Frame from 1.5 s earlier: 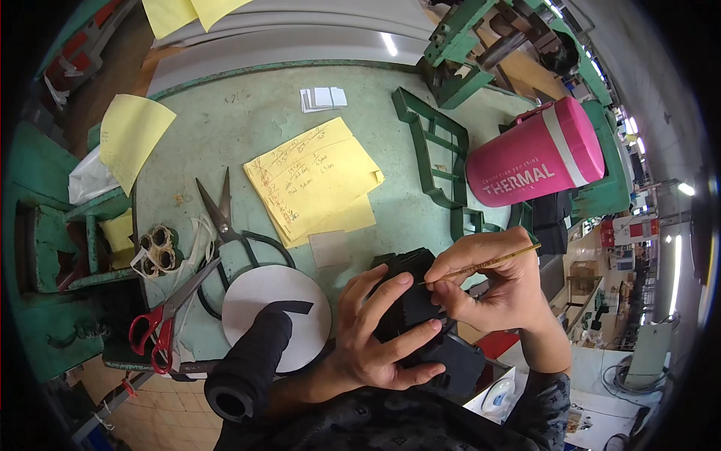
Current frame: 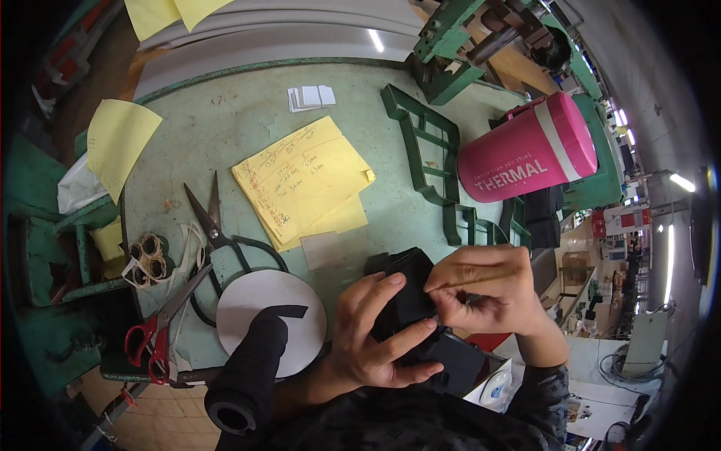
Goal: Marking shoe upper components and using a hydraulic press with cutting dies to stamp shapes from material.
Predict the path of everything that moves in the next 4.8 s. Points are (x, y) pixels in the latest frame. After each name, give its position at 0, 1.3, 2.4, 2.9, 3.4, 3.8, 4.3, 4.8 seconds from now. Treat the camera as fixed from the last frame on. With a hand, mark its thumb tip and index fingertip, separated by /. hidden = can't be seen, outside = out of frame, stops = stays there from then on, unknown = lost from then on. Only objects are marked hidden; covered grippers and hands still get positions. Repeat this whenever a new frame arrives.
thin gold marking pen: (473, 281) (475, 306) (493, 353) (471, 297) (474, 229) (464, 241) (446, 266) (447, 262)
stack of black shoe upper pieces: (422, 321) (419, 331) (424, 337) (412, 331) (424, 334) (421, 331) (421, 336) (417, 337)
left hand: (441, 364)/(429, 318) (420, 360)/(394, 304) (405, 354)/(392, 293) (404, 341)/(390, 290) (415, 342)/(406, 298) (419, 340)/(413, 300) (414, 346)/(403, 298) (405, 344)/(391, 295)
right hand: (435, 283)/(437, 280) (456, 310)/(451, 310) (476, 357)/(470, 346) (445, 330)/(449, 321) (428, 286)/(425, 279) (430, 284)/(428, 281) (432, 301)/(435, 302) (427, 295)/(414, 287)

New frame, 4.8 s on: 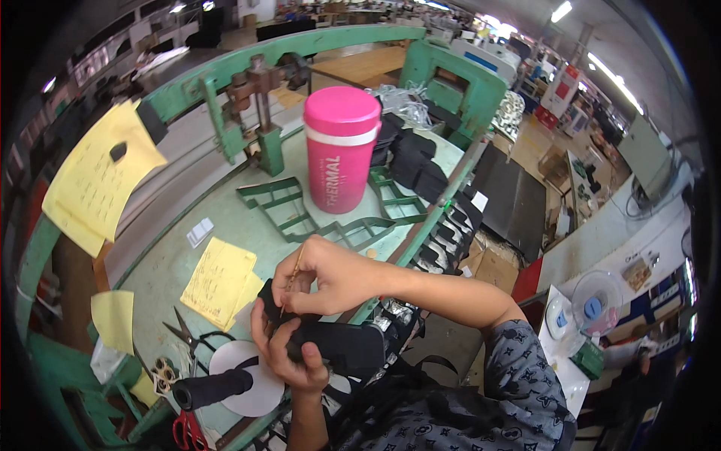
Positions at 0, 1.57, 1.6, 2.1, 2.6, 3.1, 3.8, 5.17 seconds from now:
thin gold marking pen: (293, 276) (303, 270) (305, 273) (303, 278) (320, 264) (310, 265) (316, 274) (324, 264)
left hand: (312, 344)/(290, 318) (330, 339)/(312, 315) (330, 339)/(312, 315) (330, 339)/(311, 314) (330, 338)/(313, 314) (338, 341)/(323, 318) stops
right hand: (290, 303)/(284, 304) (306, 302)/(303, 297) (305, 302)/(303, 297) (298, 305)/(297, 303) (312, 293)/(310, 290) (308, 302)/(306, 297) (309, 305)/(305, 300) (317, 294)/(316, 291)

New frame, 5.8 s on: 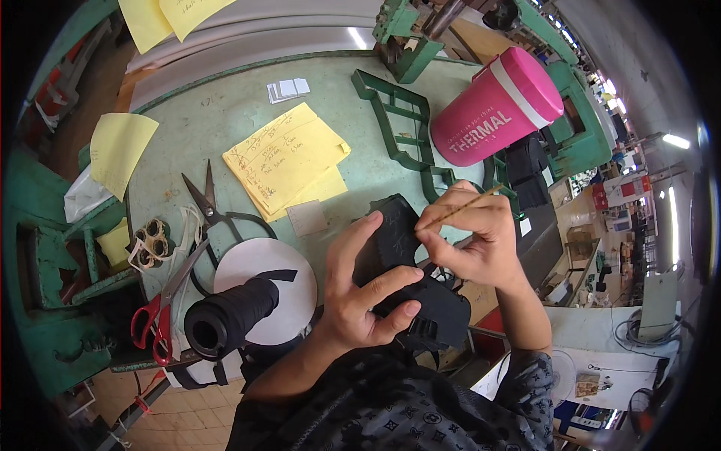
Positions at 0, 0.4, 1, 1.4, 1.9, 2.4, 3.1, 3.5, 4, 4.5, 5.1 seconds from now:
thin gold marking pen: (460, 210) (433, 217) (406, 225) stops
stack of black shoe upper pieces: (408, 274) (413, 276) (396, 293) (477, 308) (573, 186) (539, 141) stops
short boot-shaped green cutting die: (501, 180) (501, 180) (501, 180) (501, 180) (501, 180) (500, 181) (435, 378) (363, 403) (335, 401) (331, 393) (375, 321)
long curved green cutting die: hidden hidden hidden hidden hidden hidden hidden (404, 368) (404, 368) (383, 343) (342, 202)
sliding cutting board with black fabric sheet: hidden hidden (451, 267) (451, 267) (451, 267) (451, 267) (365, 278) (340, 283) (340, 294) (352, 311) (352, 311)
left hand: (419, 303)/(416, 271) (417, 300)/(410, 267) (402, 341)/(345, 229) (491, 337)/(499, 276) (496, 231)/(504, 195) (496, 230)/(498, 193) (431, 396)/(420, 371) (365, 402)/(351, 388) (339, 396)/(325, 383) (336, 389)/(320, 374) (384, 342)/(382, 315)
right hand: (431, 232)/(431, 226) (425, 220)/(417, 204) (464, 341)/(393, 280) (481, 349)/(464, 292) (585, 198)/(574, 180) (554, 161)/(549, 154) (369, 335)/(360, 314) (366, 319)/(370, 306) (380, 349)/(384, 329) (389, 355)/(394, 328) (385, 308)/(389, 299)

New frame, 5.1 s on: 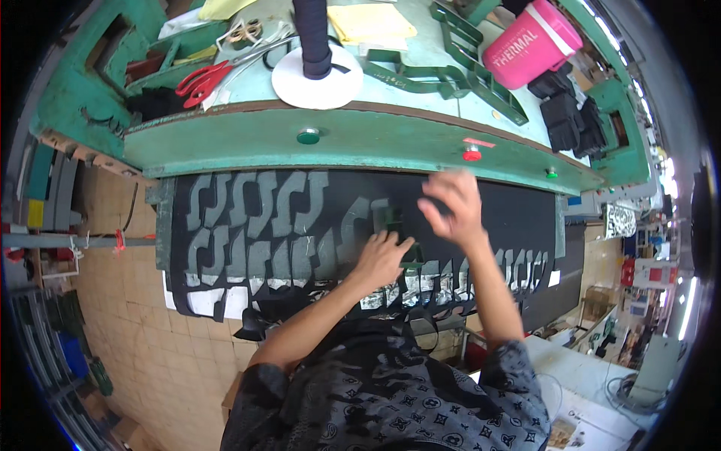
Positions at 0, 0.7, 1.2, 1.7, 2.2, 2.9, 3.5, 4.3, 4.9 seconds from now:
short boot-shaped green cutting die: (400, 237) (403, 228) (403, 230) (411, 225) (408, 231) (397, 230) (403, 230) (408, 191) (408, 191)
sliding cutting board with black fabric sheet: (366, 245) (366, 245) (366, 245) (366, 245) (366, 245) (366, 245) (366, 245) (384, 224) (391, 218)
left hand: (399, 270)/(409, 237) (391, 254)/(388, 233) (390, 257)/(390, 235) (391, 244)/(385, 231) (398, 252)/(391, 219) (395, 258)/(396, 252) (398, 257)/(397, 254) (297, 144)/(280, 148) (364, 257)/(357, 239)
right hand: (423, 196)/(431, 181) (418, 258)/(422, 232) (419, 258)/(424, 234) (402, 258)/(419, 238) (423, 229)/(426, 208) (416, 260)/(418, 233) (421, 259)/(422, 233) (405, 279)/(405, 260) (404, 265)/(408, 245)

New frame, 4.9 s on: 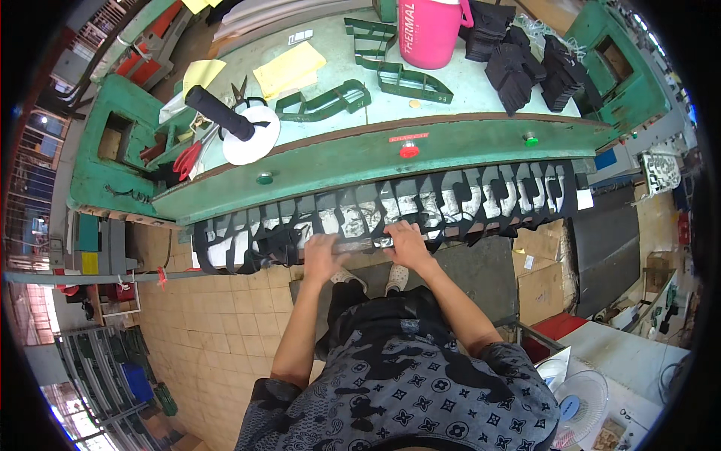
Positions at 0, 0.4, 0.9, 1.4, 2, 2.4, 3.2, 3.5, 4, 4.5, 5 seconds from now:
short boot-shaped green cutting die: (380, 184) (380, 184) (380, 184) (400, 203) (405, 260) (395, 194) (390, 193) (388, 192) (388, 180) stops
sliding cutting board with black fabric sheet: (385, 214) (380, 213) (378, 223) (382, 239) (382, 239) (382, 239) (382, 239) (382, 239) (383, 231) (386, 215) (386, 214)
black boot-shaped fabric cutout: hidden hidden hidden hidden (317, 206) (302, 192) stops
left hand: (345, 247)/(335, 232) (349, 252)/(341, 236) (358, 270)/(345, 252) (376, 259)/(360, 235) (302, 227)/(289, 221) (342, 225)/(324, 208) (396, 240)/(386, 216) (396, 239)/(386, 216) (332, 199)/(321, 192) (325, 228)/(319, 227) (355, 260)/(348, 248)
right hand: (388, 249)/(386, 230) (384, 249)/(384, 221) (384, 265)/(392, 241) (402, 215)/(400, 207) (430, 237)/(399, 253) (411, 179)/(394, 193) (398, 226)/(397, 203) (398, 225)/(397, 202) (398, 223)/(405, 197) (413, 255)/(420, 233) (408, 255)/(414, 235)

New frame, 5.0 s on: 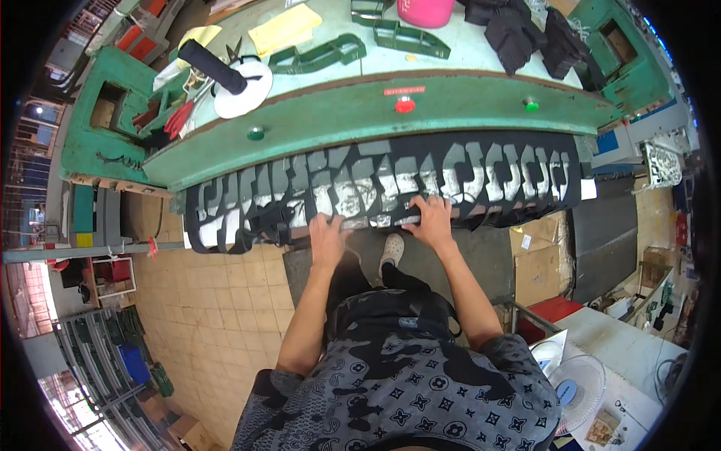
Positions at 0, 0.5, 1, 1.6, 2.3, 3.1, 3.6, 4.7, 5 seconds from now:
short boot-shaped green cutting die: (385, 145) (385, 145) (382, 153) (431, 224) (464, 185) (444, 164) (444, 164) (415, 227) (415, 174)
sliding cutting board with black fabric sheet: (383, 186) (384, 197) (386, 215) stops
black boot-shaped fabric cutout: hidden hidden hidden (381, 170) (420, 195) (419, 187) (432, 211) (387, 205) (298, 199)
left hand: (350, 231)/(342, 218) (353, 256)/(347, 240) (378, 229)/(372, 218) (387, 171)/(370, 145) (392, 206)/(389, 199) (389, 198)/(395, 181) (407, 203)/(413, 199) (378, 207)/(380, 212) (303, 198)/(273, 192)
right hand: (405, 227)/(413, 205) (405, 238)/(423, 206) (391, 188)/(403, 177) (434, 248)/(425, 258) (457, 213)/(460, 215) (426, 188)/(420, 180) (430, 220)/(432, 221) (416, 233)/(411, 214) (428, 193)/(421, 183)

